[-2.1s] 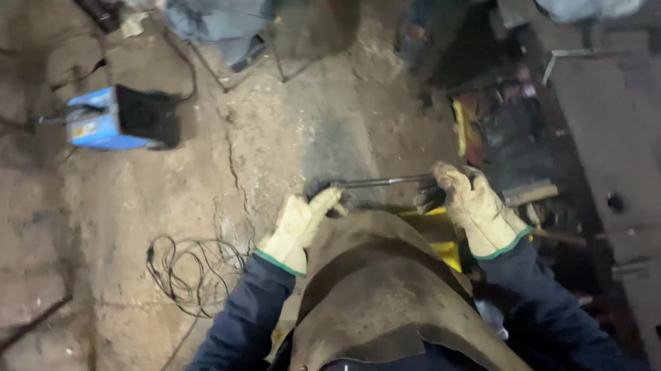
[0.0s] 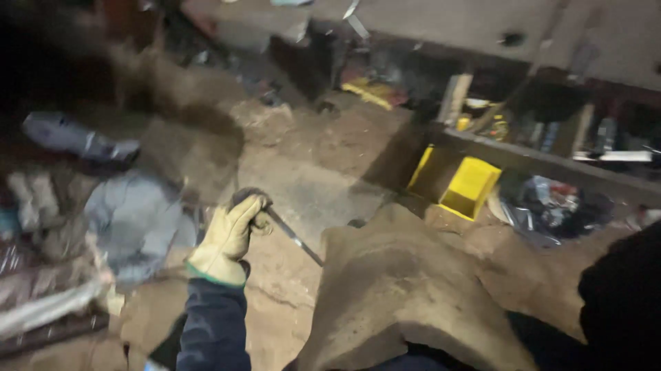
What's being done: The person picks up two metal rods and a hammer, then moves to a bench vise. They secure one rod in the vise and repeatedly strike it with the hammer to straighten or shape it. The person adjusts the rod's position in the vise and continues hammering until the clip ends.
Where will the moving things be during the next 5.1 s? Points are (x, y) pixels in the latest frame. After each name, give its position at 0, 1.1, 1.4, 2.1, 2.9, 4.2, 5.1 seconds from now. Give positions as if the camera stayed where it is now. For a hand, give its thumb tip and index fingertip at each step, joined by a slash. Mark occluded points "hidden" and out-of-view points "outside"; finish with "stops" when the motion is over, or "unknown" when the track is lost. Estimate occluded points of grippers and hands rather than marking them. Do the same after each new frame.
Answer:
steel rod: (289, 233) (401, 227) (415, 241) (466, 292) (295, 134) (492, 43) outside
left hand: (261, 200)/(268, 204) (424, 197)/(420, 192) (492, 275)/(480, 274) (460, 231)/(459, 236) (289, 189)/(302, 179) (445, 122)/(452, 113) (420, 49)/(429, 44)
right hand: (658, 233)/(589, 155) outside outside (487, 366)/(493, 333) (296, 175)/(290, 162) (472, 91)/(457, 73) (452, 25)/(437, 15)

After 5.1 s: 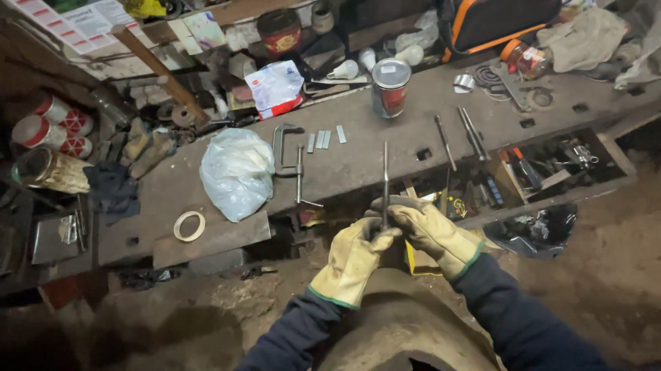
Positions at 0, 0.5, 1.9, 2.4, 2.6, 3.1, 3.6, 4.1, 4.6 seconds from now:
steel rod: (385, 188) (393, 195) (388, 220) (394, 220) (405, 215) (442, 215) (413, 221) (384, 205) (383, 185)
steel rod: (476, 133) (476, 133) (468, 134) (490, 144) (494, 157) (515, 212) (511, 188) (482, 131) (471, 126)
left hand: (388, 236)/(390, 226) (412, 217)/(396, 218) (397, 250)/(396, 251) (405, 247)/(404, 249) (413, 243)/(412, 251) (439, 241)/(441, 249) (414, 248)/(414, 256) (395, 228)/(397, 235) (396, 217)/(396, 217)
right hand: (398, 209)/(379, 202) (428, 202)/(410, 206) (479, 171)/(484, 174) (502, 163)/(498, 174) (508, 167)/(499, 180) (526, 239)/(490, 239) (494, 221)/(497, 221) (486, 163)/(498, 171) (454, 160)/(460, 166)

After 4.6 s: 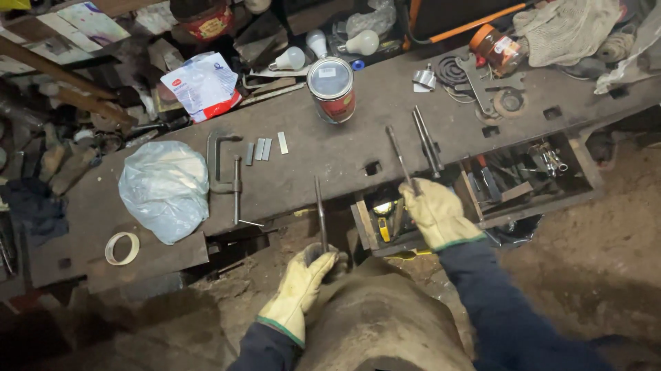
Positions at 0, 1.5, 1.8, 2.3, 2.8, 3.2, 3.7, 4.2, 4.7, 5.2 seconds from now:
steel rod: (321, 216) (342, 215) (345, 216) (344, 205) (329, 214) (318, 216) (312, 221) (307, 220) (317, 218) (339, 236)
steel rod: (402, 160) (358, 208) (359, 209) (358, 200) (336, 212) (325, 215) (319, 219) (315, 219) (323, 217) (346, 236)
steel rod: (424, 143) (424, 143) (424, 143) (424, 143) (423, 144) (404, 157) (403, 153) (404, 151) (394, 173) (352, 248)
left hand: (332, 255)/(334, 250) (349, 255)/(356, 254) (353, 258)/(358, 255) (366, 256)/(368, 246) (345, 252)/(346, 241) (337, 253)/(339, 245) (331, 259)/(332, 250) (327, 259)/(327, 252) (330, 262)/(327, 247) (343, 283)/(344, 268)
right hand: (400, 186)/(410, 188) (361, 234)/(356, 227) (355, 236)/(356, 229) (360, 217)/(356, 217) (430, 179)/(424, 188) (396, 192)/(400, 193) (393, 190)/(408, 193) (392, 185)/(407, 188) (391, 202)/(395, 205) (352, 287)/(358, 272)

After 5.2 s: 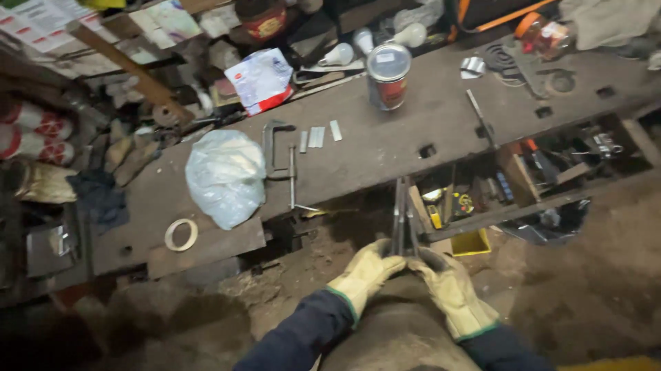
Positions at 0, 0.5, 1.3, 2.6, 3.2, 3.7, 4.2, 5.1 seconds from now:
steel rod: (397, 217) (456, 225) (419, 135) outside hidden hidden outside outside
steel rod: (403, 217) (459, 228) (432, 134) (603, 152) hidden hidden hidden hidden
steel rod: (412, 227) (500, 231) (598, 244) outside outside outside outside outside
left hand: (405, 261)/(402, 249) (457, 272)/(449, 258) (427, 153)/(416, 161) outside outside unknown
right hand: (416, 264)/(418, 252) (477, 276)/(471, 264) (569, 291)/(553, 280) outside/(660, 270) outside outside outside outside

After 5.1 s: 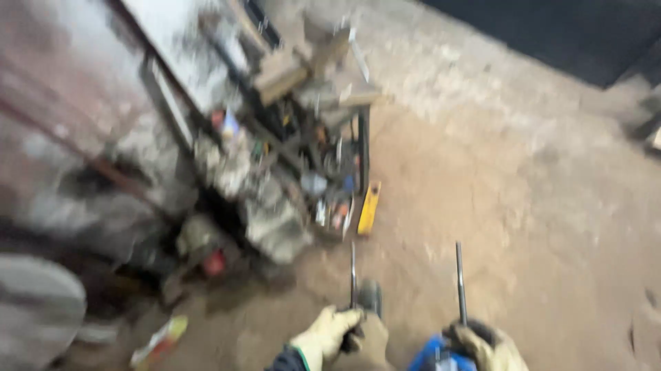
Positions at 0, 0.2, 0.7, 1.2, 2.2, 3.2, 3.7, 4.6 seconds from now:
steel rod: (353, 278) (358, 194) (362, 75) (336, 72) stops
steel rod: (461, 283) (457, 234) (455, 132) (441, 77) (374, 56) (352, 53) (355, 55) (348, 47)
steel vise handle: (358, 57) (358, 57) (358, 57) (358, 57) (358, 57) (363, 76) (356, 55) outside
left hand: (358, 310)/(362, 316) (369, 216)/(371, 224) (383, 74)/(388, 78) (352, 61)/(358, 60) (379, 33)/(381, 37) (357, 28)/(358, 36) (357, 31)/(357, 36) (352, 25)/(352, 29)
right hand: (458, 330)/(454, 326) (454, 255)/(451, 258) (463, 147)/(459, 152) (460, 73)/(458, 81) (378, 28)/(368, 49) (372, 84)/(373, 92) (346, 45)/(342, 47) outside

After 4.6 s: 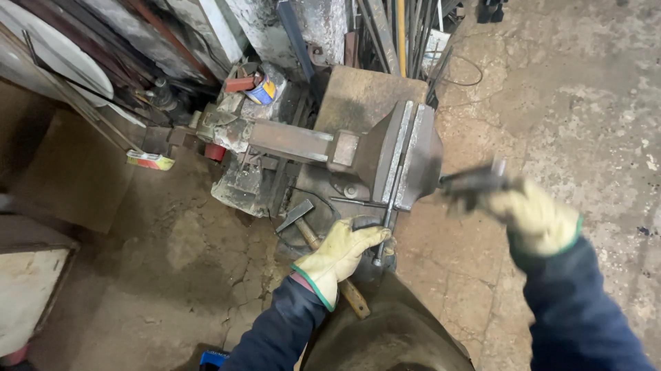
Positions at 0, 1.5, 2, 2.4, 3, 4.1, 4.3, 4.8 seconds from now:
wooden-handled hammer: (326, 258) (305, 251) (270, 265) (243, 284) (411, 337) (384, 326) (383, 325) (394, 324)
steel vise handle: (470, 177) (449, 132) stops
dark wire loop: (310, 218) (310, 218) (319, 208) (322, 221) stops
left hand: (383, 235)/(389, 228) (330, 292)/(320, 286) (285, 307)/(280, 306) (251, 346)/(249, 342) (328, 222)/(323, 164) (333, 185)/(337, 151) stops

